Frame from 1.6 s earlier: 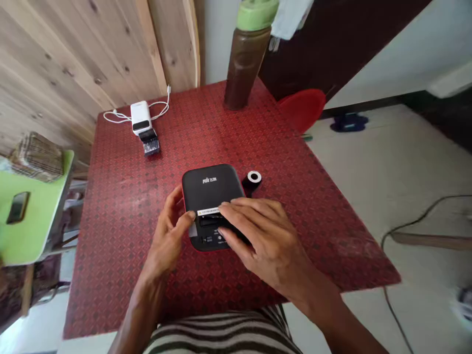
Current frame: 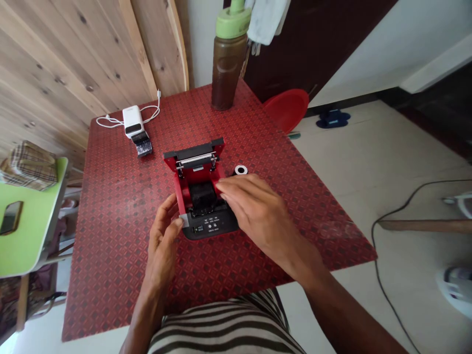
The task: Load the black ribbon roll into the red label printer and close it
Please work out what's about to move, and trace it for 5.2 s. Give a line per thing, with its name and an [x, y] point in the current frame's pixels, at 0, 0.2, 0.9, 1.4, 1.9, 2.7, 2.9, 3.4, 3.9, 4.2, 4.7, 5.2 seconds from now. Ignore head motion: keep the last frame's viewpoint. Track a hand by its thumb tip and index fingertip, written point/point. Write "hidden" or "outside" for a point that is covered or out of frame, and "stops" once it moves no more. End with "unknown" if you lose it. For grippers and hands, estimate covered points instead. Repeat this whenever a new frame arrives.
black ribbon roll with white core: [201, 195] [199, 194] [197, 192] [283, 191] [253, 218] stops
black ribbon roll with white core: [240, 172] [240, 172] [240, 172] [240, 172] [240, 172] [240, 172] [249, 173] [278, 161] [198, 191] [196, 192] [198, 195] [194, 194]
left hand: [179, 215]/[178, 195] [166, 211]/[174, 198] [166, 210]/[181, 200] [168, 209]/[180, 201] [170, 208]/[181, 204] [171, 209]/[180, 204] [170, 211]/[178, 203] [173, 210]/[180, 203] [175, 211]/[182, 205] [175, 211]/[182, 205] [174, 211]/[182, 206] [162, 194]/[166, 184]
right hand: [223, 195]/[210, 192] [203, 192]/[198, 198] [202, 192]/[196, 194] [267, 192]/[277, 185] [248, 222]/[244, 211] [249, 186]/[252, 169] [240, 180]/[242, 172] [266, 184]/[278, 156] [207, 193]/[201, 197] [207, 191]/[201, 196] [203, 189]/[197, 195] [200, 201]/[194, 210]

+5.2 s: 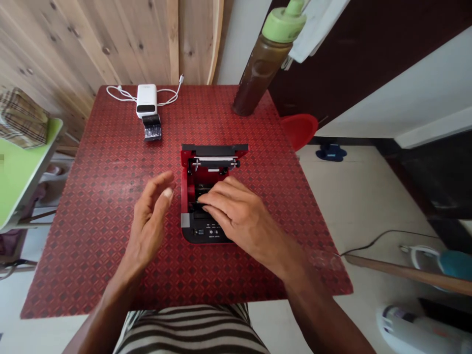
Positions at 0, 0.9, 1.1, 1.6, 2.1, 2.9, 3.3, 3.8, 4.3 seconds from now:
left hand: [170, 186]/[173, 175] [188, 198]/[176, 169] [191, 204]/[184, 179] [193, 204]/[185, 180] [189, 215]/[184, 190] [188, 215]/[184, 190] [179, 213]/[181, 191] [177, 211]/[182, 193] [183, 211]/[182, 194]
right hand: [207, 202]/[198, 210] [219, 220]/[205, 225] [220, 221]/[206, 224] [218, 224]/[209, 209] [231, 236]/[245, 210] [234, 230]/[248, 204] [210, 191]/[198, 195] [206, 187]/[197, 186] [215, 191]/[208, 191]

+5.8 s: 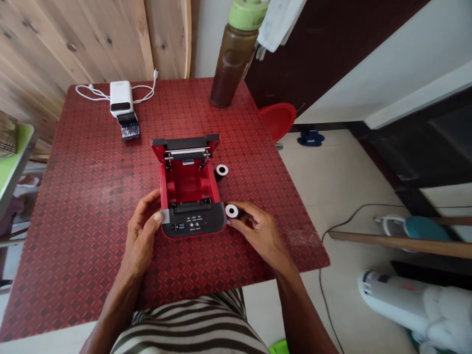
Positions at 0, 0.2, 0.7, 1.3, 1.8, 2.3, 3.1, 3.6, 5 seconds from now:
black ribbon roll with white core: [232, 212] [242, 209] [196, 196] [187, 190] [185, 186] [187, 189] hidden hidden [188, 194]
left hand: [159, 210]/[161, 191] [159, 210]/[161, 191] [163, 209]/[164, 193] [163, 209]/[165, 194] [164, 209]/[165, 194] [139, 147]/[150, 141] [171, 196]/[166, 175] [164, 199]/[164, 183] [166, 208]/[163, 188]
right hand: [228, 219]/[224, 209] [235, 217]/[235, 204] [203, 199]/[193, 197] [192, 184]/[188, 192] [189, 202]/[177, 203] [193, 200]/[186, 209] [200, 212]/[189, 215] [207, 218]/[198, 216] [201, 231]/[209, 208]

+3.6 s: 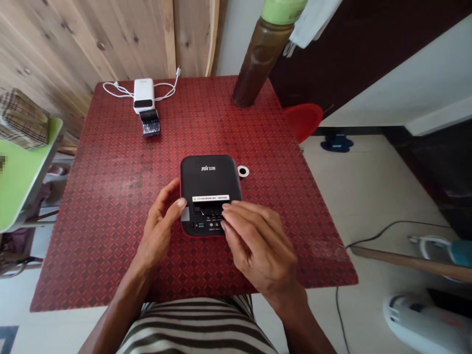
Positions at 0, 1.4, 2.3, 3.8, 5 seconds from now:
black ribbon roll with white core: hidden [207, 193] [198, 187] [242, 220] hidden
black ribbon roll with white core: [243, 172] [243, 172] [243, 172] [243, 172] [202, 182]
left hand: [183, 196]/[182, 180] [185, 206]/[182, 185] [173, 208]/[176, 187] stops
right hand: [227, 219]/[220, 217] [218, 232]/[226, 209] [200, 186]/[193, 193] [239, 230]/[240, 211] [214, 185]/[204, 183]

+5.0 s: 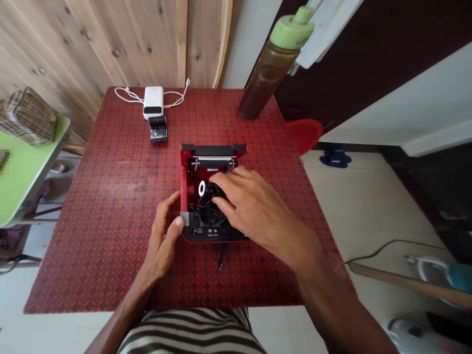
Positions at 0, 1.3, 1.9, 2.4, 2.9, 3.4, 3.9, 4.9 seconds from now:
left hand: [180, 214]/[182, 193] [178, 213]/[182, 194] [179, 138]/[188, 143] [185, 176]/[179, 156] [192, 199]/[187, 177] [184, 208]/[181, 187] [189, 215]/[185, 193] [188, 214]/[182, 191]
right hand: [220, 194]/[210, 192] [215, 208]/[204, 213] [214, 202]/[216, 219] [228, 217]/[217, 217] [222, 217]/[214, 217] [245, 224]/[240, 214] [242, 231]/[242, 219] [203, 190]/[195, 192]

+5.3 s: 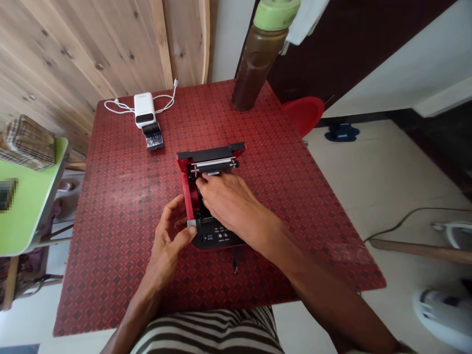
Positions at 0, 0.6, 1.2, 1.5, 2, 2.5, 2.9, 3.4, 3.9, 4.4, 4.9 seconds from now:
black ribbon roll with white core: [259, 231] [259, 231] [259, 231] [259, 231] [299, 227] [209, 197] [209, 199] [209, 198] [214, 205] hidden hidden
black ribbon roll with white core: [204, 194] [286, 156] [246, 179] stops
left hand: [196, 223]/[188, 197] [194, 223]/[186, 196] [194, 223]/[186, 197] [193, 223]/[186, 197] [194, 224]/[187, 197] [197, 226]/[188, 200] [197, 225]/[188, 200] [194, 225]/[188, 201] [176, 161]/[181, 173] [196, 208]/[188, 188] [189, 212]/[186, 196]
right hand: [208, 189]/[198, 192] [271, 160]/[284, 156] [238, 185]/[245, 176] [265, 225]/[256, 213] [284, 233]/[276, 215] [218, 197]/[208, 202] [214, 192]/[205, 201] [226, 211]/[201, 211] [231, 221]/[220, 231] [228, 224]/[222, 229] [236, 233]/[228, 220]

